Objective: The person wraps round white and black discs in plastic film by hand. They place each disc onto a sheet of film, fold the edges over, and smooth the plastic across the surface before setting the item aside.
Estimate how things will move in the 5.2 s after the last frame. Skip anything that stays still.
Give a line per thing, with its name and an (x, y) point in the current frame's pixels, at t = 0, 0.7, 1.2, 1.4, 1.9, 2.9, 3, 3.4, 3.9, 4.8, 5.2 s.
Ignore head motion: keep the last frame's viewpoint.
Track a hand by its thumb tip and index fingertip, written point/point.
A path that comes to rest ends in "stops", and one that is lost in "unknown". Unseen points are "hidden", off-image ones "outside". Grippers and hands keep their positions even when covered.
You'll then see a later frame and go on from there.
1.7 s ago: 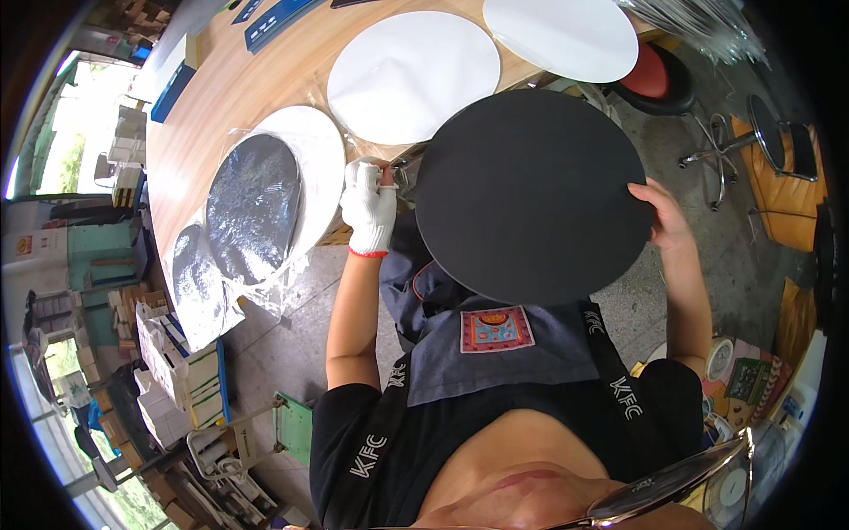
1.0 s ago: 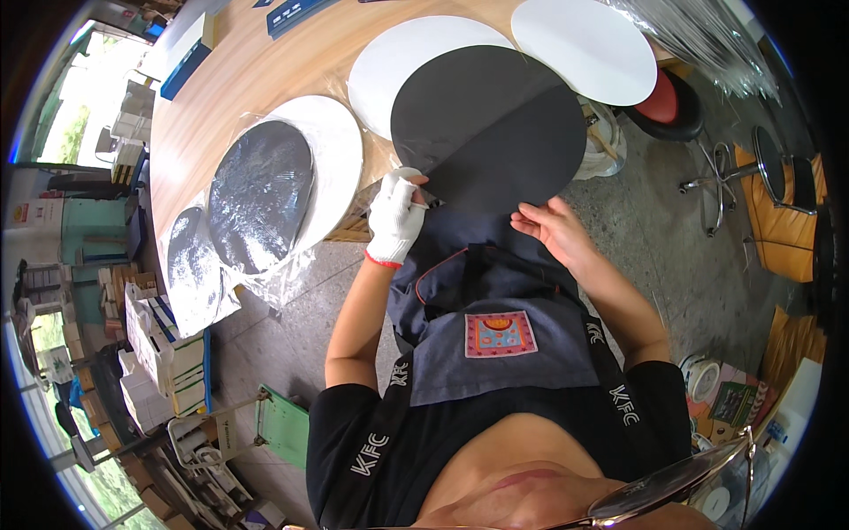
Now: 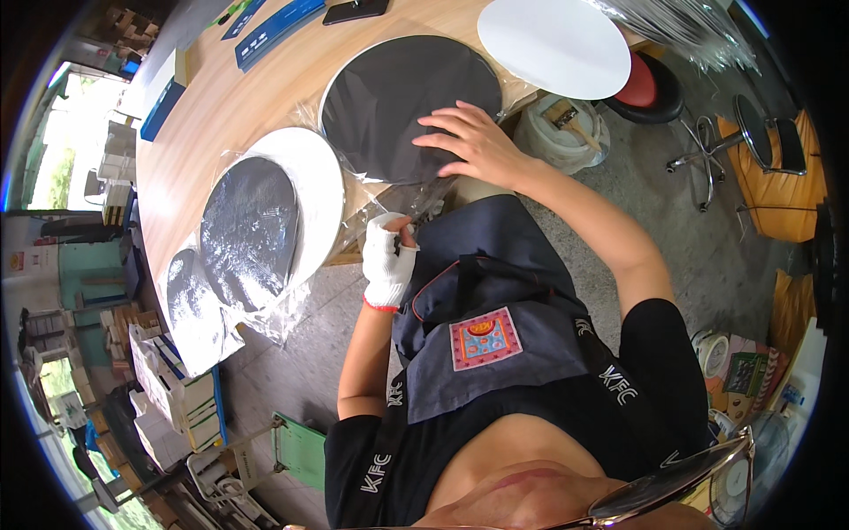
black round disc: (411, 107) (404, 108) (412, 109) (410, 110) (419, 111) (427, 116) stops
clear plastic bag with white disc: (409, 110) (405, 111) (412, 111) (411, 113) (419, 114) (427, 118) (426, 117) (428, 122) stops
left hand: (404, 227)/(406, 217) (434, 159)/(437, 135) (445, 231)/(450, 199) (400, 250)/(408, 210) (408, 226)/(412, 197) (409, 213)/(417, 196) (413, 220)/(421, 205) (414, 233)/(417, 229) (408, 224)/(408, 220) (408, 227)/(403, 224) (387, 219)/(391, 230)
right hand: (443, 174)/(418, 142) (526, 106)/(527, 103) (501, 166)/(487, 123) (483, 172)/(466, 152) (490, 173)/(479, 149) (484, 186)/(473, 155) (490, 189)/(470, 144) (515, 154)/(510, 136) (437, 228)/(434, 223) (523, 146)/(529, 137) (521, 127)/(528, 120)

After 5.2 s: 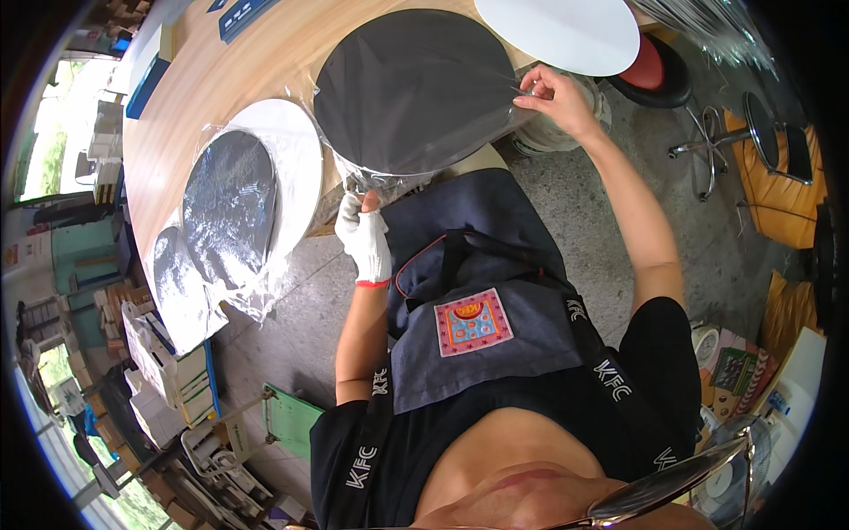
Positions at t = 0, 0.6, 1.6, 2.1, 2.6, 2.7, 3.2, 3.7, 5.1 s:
black disc in clear plastic bag: (228, 211) (228, 211) (228, 211) (228, 211) (228, 211) (228, 211) (247, 194) (235, 187) (382, 65)
left hand: (369, 192)/(373, 204) (375, 186)/(382, 177) (447, 166)/(457, 161) (457, 182)/(467, 176) (418, 249)/(415, 229) (358, 258)/(345, 242) (278, 296)/(282, 287) (238, 294)/(231, 289) (376, 160)/(374, 157)
right hand: (516, 100)/(524, 93) (486, 129)/(477, 132) unknown

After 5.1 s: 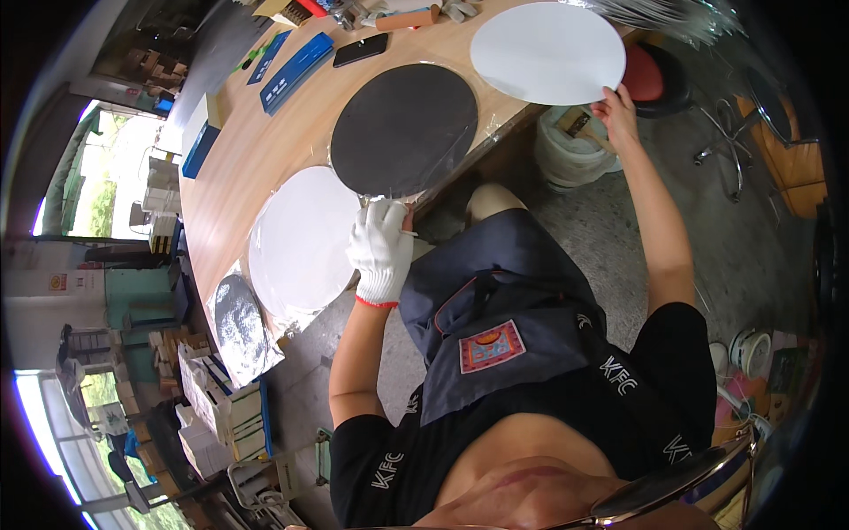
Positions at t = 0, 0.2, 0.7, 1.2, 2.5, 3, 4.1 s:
black disc in clear plastic bag: (403, 130) (402, 133) (407, 132) (392, 131) (394, 152) (401, 170) (432, 124)
white round disc: (548, 53) (595, 79) (533, 233) (505, 189) (399, 146) (408, 163) hidden
left hand: (405, 214)/(402, 212) (398, 209)/(394, 207) (401, 204)/(397, 202) (415, 214)/(412, 213) (420, 247)/(427, 218) (436, 234)/(438, 224) (447, 223)/(448, 210)
right hand: (605, 88)/(604, 84) (656, 131)/(655, 120) (621, 217)/(603, 202) (578, 231)/(571, 209) (491, 171)/(486, 197) (472, 176)/(467, 165) (538, 141)/(512, 114)

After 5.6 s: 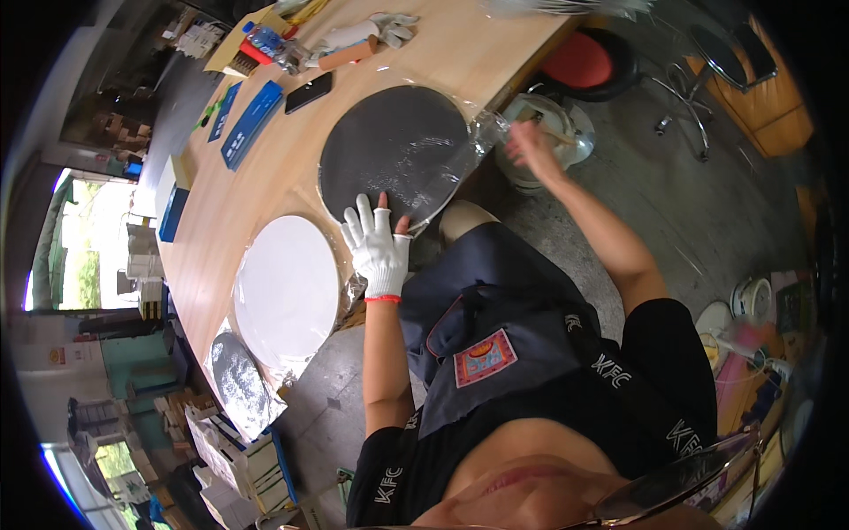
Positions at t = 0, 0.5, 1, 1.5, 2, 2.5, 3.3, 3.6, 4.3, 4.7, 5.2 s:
black disc in clear plastic bag: (395, 156) (435, 98) outside outside outside hidden hidden hidden hidden hidden hidden
white round disc: (287, 291) (287, 291) (287, 291) (287, 291) (287, 291) (310, 261) (310, 269) (314, 265) (314, 267) (312, 270) (305, 281)
clear plastic bag with white disc: (287, 294) (287, 294) (287, 294) (287, 294) (287, 294) (312, 262) (314, 269) (310, 273) (319, 266) (318, 267) (310, 285)
left hand: (405, 220)/(381, 199) (385, 253)/(343, 231) (446, 264)/(433, 241) (460, 284)/(456, 262) (354, 326)/(346, 314) (329, 246)/(325, 227) (325, 262)/(317, 236) (328, 269)/(315, 245) (331, 264)/(317, 242) (327, 265)/(312, 242) (395, 313)/(380, 298)
right hand: (500, 133)/(502, 139) (470, 112)/(464, 111) outside unknown

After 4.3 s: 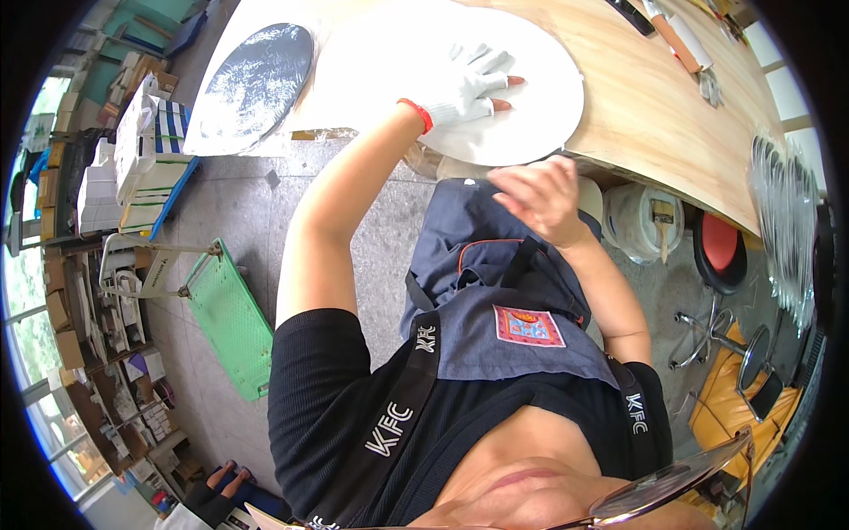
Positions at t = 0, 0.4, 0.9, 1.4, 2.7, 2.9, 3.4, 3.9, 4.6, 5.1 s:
left hand: (506, 105)/(521, 78) (507, 103)/(519, 73) (514, 208)/(519, 183) (479, 156)/(476, 143) (489, 152)/(487, 151) (489, 153)/(487, 151) (489, 154)/(488, 145) stops
right hand: (502, 195)/(498, 175) (439, 243)/(434, 216) (535, 181)/(540, 174) (522, 158)/(524, 156) (503, 141)/(496, 126) (504, 142)/(496, 126) (504, 143)/(495, 127) (502, 143)/(495, 127) stops

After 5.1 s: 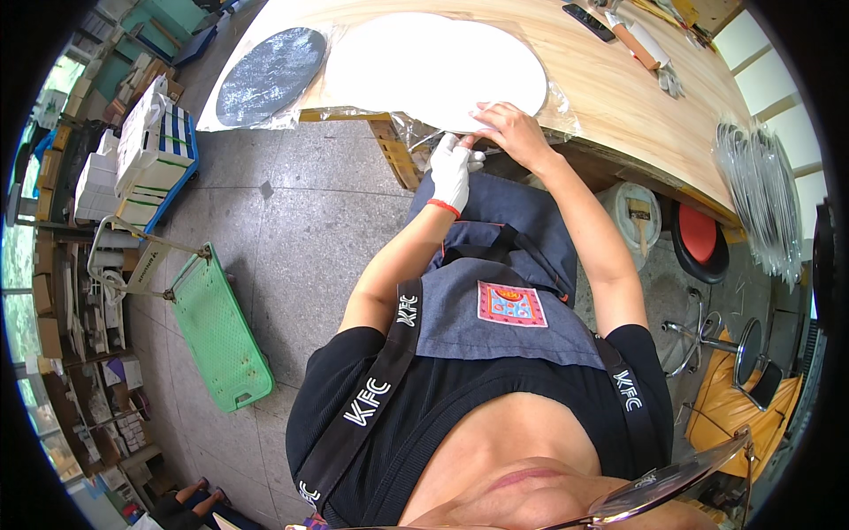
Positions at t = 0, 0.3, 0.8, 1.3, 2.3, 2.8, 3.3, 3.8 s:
right hand: (478, 131)/(475, 114) (481, 124)/(476, 112) (483, 124)/(476, 114) (484, 124)/(475, 113) (483, 125)/(476, 114) (481, 127)/(476, 113) (479, 130)/(475, 114) (490, 155)/(489, 145)

